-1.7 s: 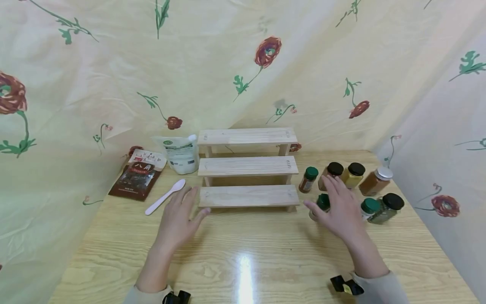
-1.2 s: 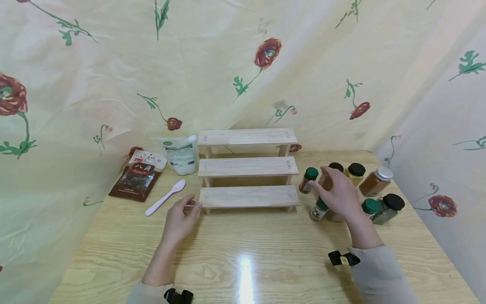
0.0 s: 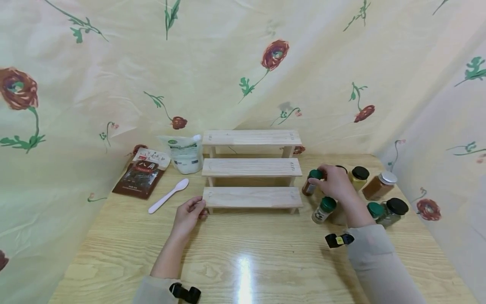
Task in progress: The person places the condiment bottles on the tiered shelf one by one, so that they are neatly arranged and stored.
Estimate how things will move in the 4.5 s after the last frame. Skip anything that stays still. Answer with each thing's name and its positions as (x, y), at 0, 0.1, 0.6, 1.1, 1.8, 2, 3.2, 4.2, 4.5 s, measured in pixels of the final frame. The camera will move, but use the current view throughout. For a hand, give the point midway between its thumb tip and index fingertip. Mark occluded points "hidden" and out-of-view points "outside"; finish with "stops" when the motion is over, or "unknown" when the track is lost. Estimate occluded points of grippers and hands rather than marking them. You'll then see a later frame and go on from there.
small green-capped bottle of red spice: (311, 182) (311, 182) (313, 172) (314, 160) (292, 143) (284, 139) (249, 128) (222, 123) (219, 123)
right hand: (320, 177) (320, 176) (323, 164) (323, 151) (302, 133) (293, 128) (254, 119) (225, 113) (221, 113)

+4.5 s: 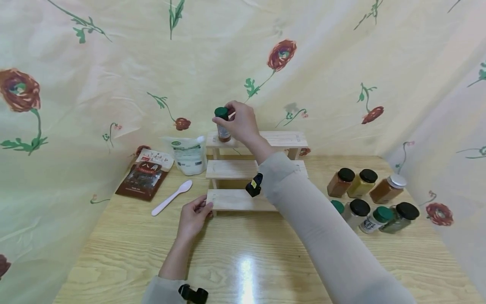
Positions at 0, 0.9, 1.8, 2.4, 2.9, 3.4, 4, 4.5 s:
right hand: (226, 115) (245, 127) (281, 152) (301, 159) (320, 162) (339, 162) (353, 168) (351, 173)

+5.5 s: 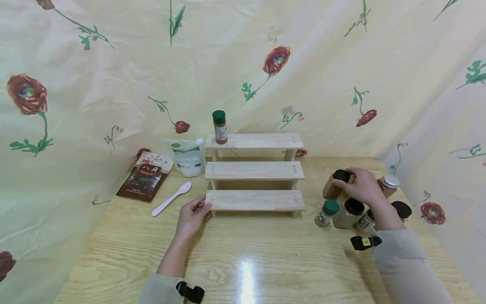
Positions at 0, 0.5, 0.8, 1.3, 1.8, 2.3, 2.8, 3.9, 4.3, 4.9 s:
black-lidded jar of red spice: (336, 184) (336, 171) (336, 162) (323, 149) (311, 140) (294, 133) (279, 129) (259, 126) stops
right hand: (345, 176) (348, 162) (350, 152) (336, 138) (322, 127) (304, 122) (286, 118) (267, 121) (279, 130) (304, 140)

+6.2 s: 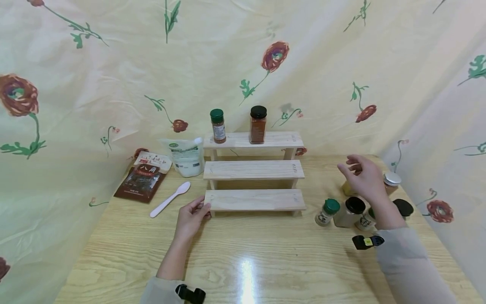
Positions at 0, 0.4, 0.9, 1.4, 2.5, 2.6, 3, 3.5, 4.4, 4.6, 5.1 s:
black-lidded jar of yellow spice: (350, 187) (350, 187) (359, 182) (354, 181) (350, 158) (348, 156) (338, 146) (322, 131) (290, 126) stops
right hand: (351, 161) (366, 164) (367, 170) (361, 173) (362, 148) (362, 145) (352, 135) (333, 120) (299, 113) (296, 112) (306, 116)

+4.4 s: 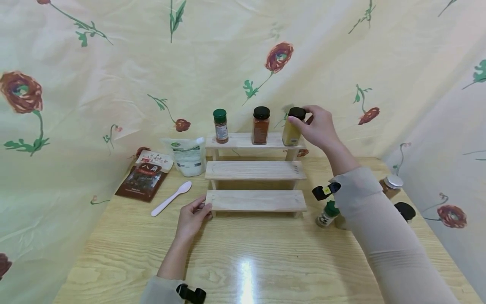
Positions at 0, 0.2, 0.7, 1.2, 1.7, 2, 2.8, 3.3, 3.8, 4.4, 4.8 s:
silver-lidded jar of brown spice: (390, 187) (390, 187) (390, 187) (390, 187) (390, 187) (390, 187) (390, 187) (391, 191) (391, 192) (382, 180) (376, 174)
right hand: (302, 115) (299, 113) (309, 117) (325, 137) (344, 151) (355, 155) (387, 168) (398, 179) (399, 188) (389, 173) (377, 164)

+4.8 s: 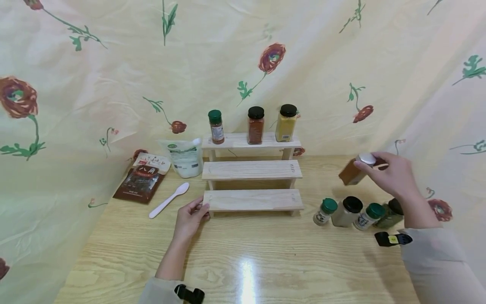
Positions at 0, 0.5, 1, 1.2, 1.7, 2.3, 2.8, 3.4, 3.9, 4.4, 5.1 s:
silver-lidded jar of brown spice: (356, 169) (342, 164) (322, 160) (315, 158) (289, 158) (265, 159) (247, 158) (224, 157) (217, 157) stops
right hand: (371, 161) (355, 155) (334, 152) (326, 149) (301, 149) (275, 150) (255, 148) (228, 147) (221, 147) (237, 149) (274, 160)

